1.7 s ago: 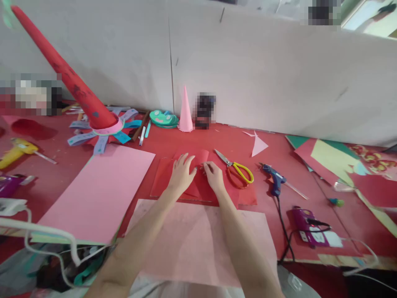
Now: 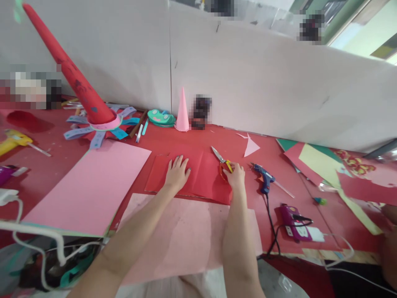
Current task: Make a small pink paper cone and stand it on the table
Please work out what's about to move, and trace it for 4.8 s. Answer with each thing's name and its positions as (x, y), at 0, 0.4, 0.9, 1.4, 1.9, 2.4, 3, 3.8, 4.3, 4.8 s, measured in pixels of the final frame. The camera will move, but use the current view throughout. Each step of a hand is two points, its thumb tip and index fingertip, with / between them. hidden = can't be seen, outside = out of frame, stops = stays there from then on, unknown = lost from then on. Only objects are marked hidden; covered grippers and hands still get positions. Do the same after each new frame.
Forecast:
creased red paper sheet: (197, 173) (196, 174) (197, 174) (195, 171) (195, 171) (194, 170) (195, 168) (181, 141) (186, 141) (192, 147)
left hand: (188, 168)/(187, 159) (188, 169)/(187, 159) (188, 169)/(187, 159) (187, 167)/(184, 159) (187, 168)/(186, 159) (171, 160)/(165, 150) (172, 160)/(180, 154) (152, 148)/(150, 140) (157, 150)/(155, 141) (163, 152)/(163, 144)
right hand: (225, 170)/(228, 164) (223, 167)/(228, 165) (225, 166)/(229, 160) (224, 164)/(229, 156) (218, 167)/(222, 159) (219, 168)/(223, 160) (222, 168)/(231, 159) (223, 167)/(230, 158) (227, 168)/(228, 162) (211, 159)/(210, 161)

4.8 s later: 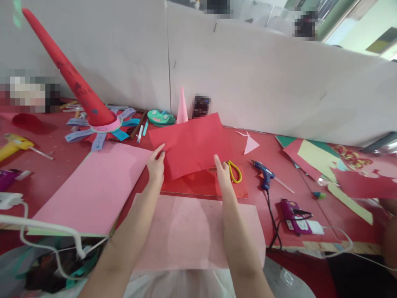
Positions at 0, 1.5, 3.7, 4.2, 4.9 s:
creased red paper sheet: (192, 146) (199, 148) (190, 153) (185, 154) (192, 166)
right hand: (211, 158)/(210, 159) (209, 159)/(208, 158) (208, 175)/(199, 157) (205, 171)/(207, 154) (209, 162)/(206, 165)

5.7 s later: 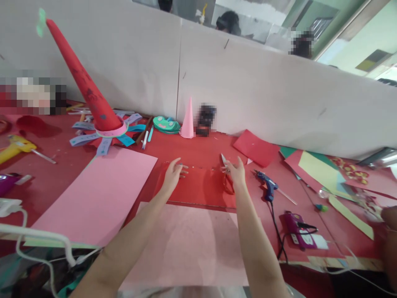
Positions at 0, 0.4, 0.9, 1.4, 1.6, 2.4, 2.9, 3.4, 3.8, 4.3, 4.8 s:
stack of colored paper with pink top sheet: (98, 195) (98, 195) (98, 195) (98, 195) (98, 195) (93, 195) (87, 195) (90, 196) (90, 196) (89, 195) (94, 194)
left hand: (181, 164)/(181, 158) (158, 167)/(154, 157) (150, 169)/(143, 158) (151, 178)/(142, 166) (143, 187)/(140, 175) (121, 198)/(128, 178) (129, 196)/(120, 185) (127, 200)/(124, 196) (129, 201)/(125, 197) (113, 195)/(113, 199) (130, 193)/(127, 197)
right hand: (227, 160)/(234, 156) (210, 174)/(209, 167) (210, 174)/(207, 169) (210, 174)/(207, 169) (209, 175)/(206, 170) (160, 192)/(153, 186) (147, 199)/(137, 193) (146, 199)/(138, 197) (146, 200)/(138, 197) (144, 196)/(135, 193) unknown

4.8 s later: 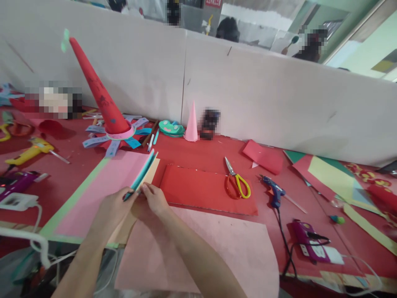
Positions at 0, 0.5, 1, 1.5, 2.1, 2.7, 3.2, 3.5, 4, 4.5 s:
stack of colored paper with pink top sheet: (102, 192) (102, 193) (98, 192) (97, 193) (113, 194) (103, 193) stops
yellow paper sheet: hidden (138, 197) (139, 195) (142, 195) (203, 192) (203, 192) (203, 188) (209, 176) (209, 178) (207, 182)
left hand: (135, 193)/(132, 197) (136, 194)/(133, 196) (127, 194)/(127, 199) (128, 192)/(129, 196) (146, 203)/(153, 190) (136, 202)/(141, 192) (157, 190)/(157, 178) (188, 175)/(189, 163) (180, 167)/(185, 161) (186, 169)/(186, 157)

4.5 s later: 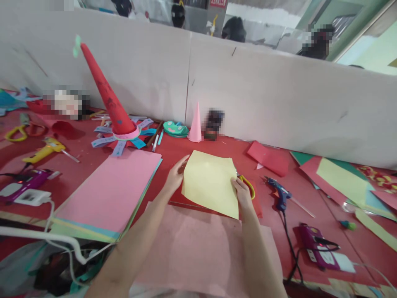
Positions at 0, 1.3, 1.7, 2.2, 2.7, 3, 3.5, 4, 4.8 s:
yellow paper sheet: (210, 182) (203, 200) (203, 204) (205, 212) stops
right hand: (231, 179)/(229, 178) (231, 220)/(227, 216) (232, 221)/(231, 228) (236, 227)/(235, 218) (237, 223)/(241, 206) (234, 220)/(231, 213) (232, 216)/(229, 213) (235, 223)/(231, 224) (233, 218)/(232, 225)

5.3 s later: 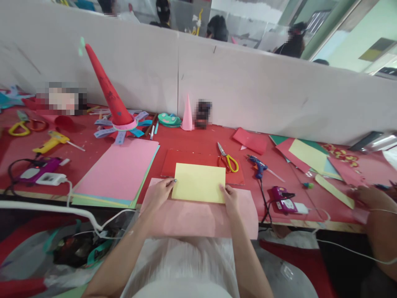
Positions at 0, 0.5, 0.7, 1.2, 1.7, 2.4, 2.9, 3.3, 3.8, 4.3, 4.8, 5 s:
yellow paper sheet: (199, 183) (199, 183) (198, 183) (201, 175) (202, 171) (204, 167) (201, 167) (199, 166) (197, 175) (199, 175) (202, 170) (202, 174)
left hand: (174, 181)/(178, 180) (175, 181)/(177, 182) (175, 180)/(177, 182) (177, 170)/(177, 175) (179, 168)/(176, 164) (182, 170)/(179, 174) (179, 172)/(177, 174) (179, 177)/(178, 178) (180, 189)/(187, 185) (172, 181)/(176, 179) (173, 175)/(171, 176) (171, 173)/(167, 177)
right hand: (220, 185)/(220, 190) (220, 185)/(220, 191) (220, 185)/(220, 192) (222, 179)/(222, 186) (223, 176)/(222, 183) (223, 175)/(222, 173) (223, 180)/(220, 181) (225, 182)/(225, 183) (220, 190)/(221, 176) (230, 194)/(221, 195) (232, 183)/(230, 181) (232, 183)/(230, 181)

